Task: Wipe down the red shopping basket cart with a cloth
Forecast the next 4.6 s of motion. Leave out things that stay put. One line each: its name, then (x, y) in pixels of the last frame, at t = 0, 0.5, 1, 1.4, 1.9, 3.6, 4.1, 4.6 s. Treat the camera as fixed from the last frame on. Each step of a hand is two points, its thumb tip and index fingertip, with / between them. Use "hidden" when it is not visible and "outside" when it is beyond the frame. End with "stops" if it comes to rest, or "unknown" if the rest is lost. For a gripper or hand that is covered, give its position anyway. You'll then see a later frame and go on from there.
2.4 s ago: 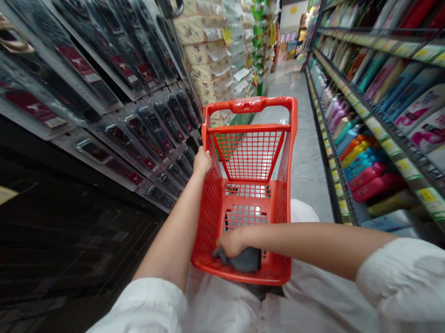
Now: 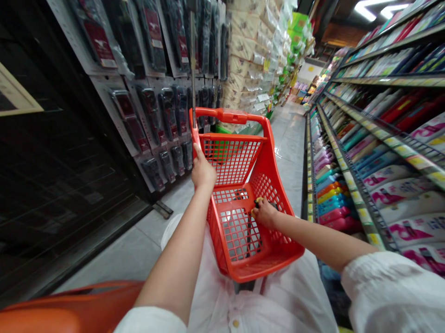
yellow and gray cloth: (259, 207) (263, 204) (269, 226) (257, 163) hidden hidden (259, 172) (267, 208)
left hand: (206, 163)/(195, 145) (206, 161)/(194, 144) (206, 160)/(194, 143) (205, 160)/(193, 143) (202, 158)/(196, 144) (215, 161)/(214, 155) stops
right hand: (263, 221)/(257, 219) (270, 210)/(269, 211) (277, 241)/(275, 239) (261, 170)/(259, 172) unknown

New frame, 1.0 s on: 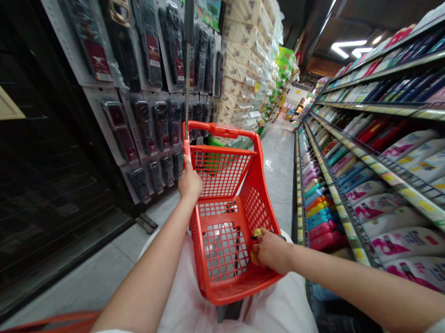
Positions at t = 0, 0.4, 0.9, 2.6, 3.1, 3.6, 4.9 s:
yellow and gray cloth: (257, 242) (246, 177) hidden hidden (248, 186) (256, 223) (208, 214)
left hand: (194, 173)/(184, 156) (194, 173)/(183, 156) (191, 171)/(185, 157) (204, 175)/(204, 169) (202, 175)/(201, 170) (203, 177)/(203, 171) (207, 178)/(205, 173)
right hand: (265, 259)/(263, 257) (250, 184)/(248, 186) unknown

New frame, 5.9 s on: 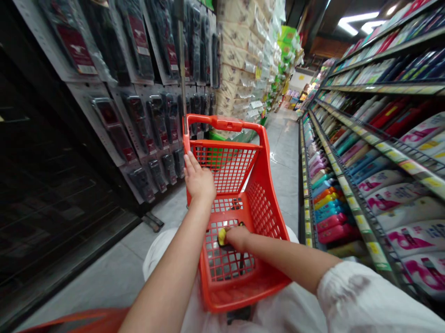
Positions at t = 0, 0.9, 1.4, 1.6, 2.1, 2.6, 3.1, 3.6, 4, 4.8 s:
yellow and gray cloth: hidden (257, 238) (249, 156) (251, 165) (258, 226) (263, 269) (248, 185) (248, 188) (252, 192) (262, 227)
left hand: (204, 173)/(203, 169) (202, 171)/(200, 161) (203, 173)/(201, 170) (203, 174)/(202, 169) (206, 174)/(204, 165) (203, 171)/(202, 161) (202, 173)/(201, 169) (205, 175)/(205, 171) stops

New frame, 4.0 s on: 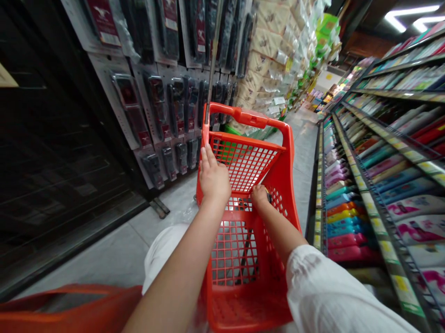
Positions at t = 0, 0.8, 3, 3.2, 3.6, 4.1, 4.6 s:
yellow and gray cloth: (264, 194) (272, 235) (271, 206) (271, 189) (265, 216) (274, 248) (280, 195)
right hand: (252, 196)/(253, 193) (265, 262)/(257, 259) (259, 227)/(257, 225) (249, 202)/(249, 202) (247, 231)/(247, 233) (267, 287)/(268, 291) (279, 202)/(276, 204)

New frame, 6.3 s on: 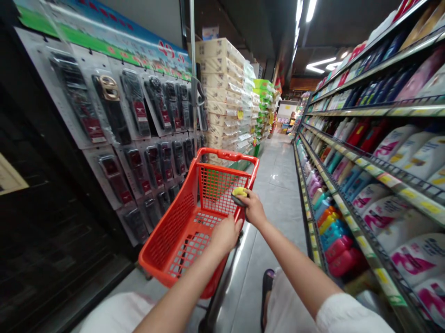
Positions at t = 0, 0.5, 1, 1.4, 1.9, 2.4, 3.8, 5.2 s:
red shopping basket cart: (202, 218) (202, 213) (208, 214) (210, 217) (205, 219) (205, 217) (214, 211) (206, 212)
yellow and gray cloth: (240, 196) (253, 187) (302, 146) (276, 180) (269, 181) (285, 172) (279, 194) (236, 210)
left hand: (238, 221)/(233, 222) (222, 232)/(225, 234) (216, 230)/(219, 235) (219, 233)/(222, 238) (213, 235)/(213, 241) (207, 235)/(205, 242) (246, 213)/(250, 214) (229, 198)/(240, 214)
right hand: (246, 203)/(236, 197) (257, 189)/(248, 184) (298, 149)/(309, 142) (268, 189)/(272, 179) (264, 187)/(268, 180) (281, 173)/(285, 170) (272, 195)/(283, 190) (246, 217)/(234, 204)

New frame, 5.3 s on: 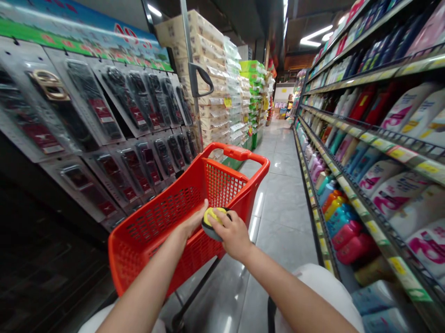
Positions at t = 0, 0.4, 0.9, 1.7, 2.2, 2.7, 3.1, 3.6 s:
yellow and gray cloth: (213, 222) (261, 180) (249, 187) (252, 188) (245, 205) (240, 203) (235, 201) (228, 207)
left hand: (211, 198)/(224, 213) (224, 211)/(232, 210) (222, 205)/(228, 207) (220, 201)/(230, 204) (225, 204)/(229, 200) (224, 199)/(228, 198) stops
right hand: (225, 228)/(206, 218) (261, 186)/(263, 169) (249, 197)/(247, 183) (250, 197)/(249, 184) (244, 199)/(246, 188) unknown

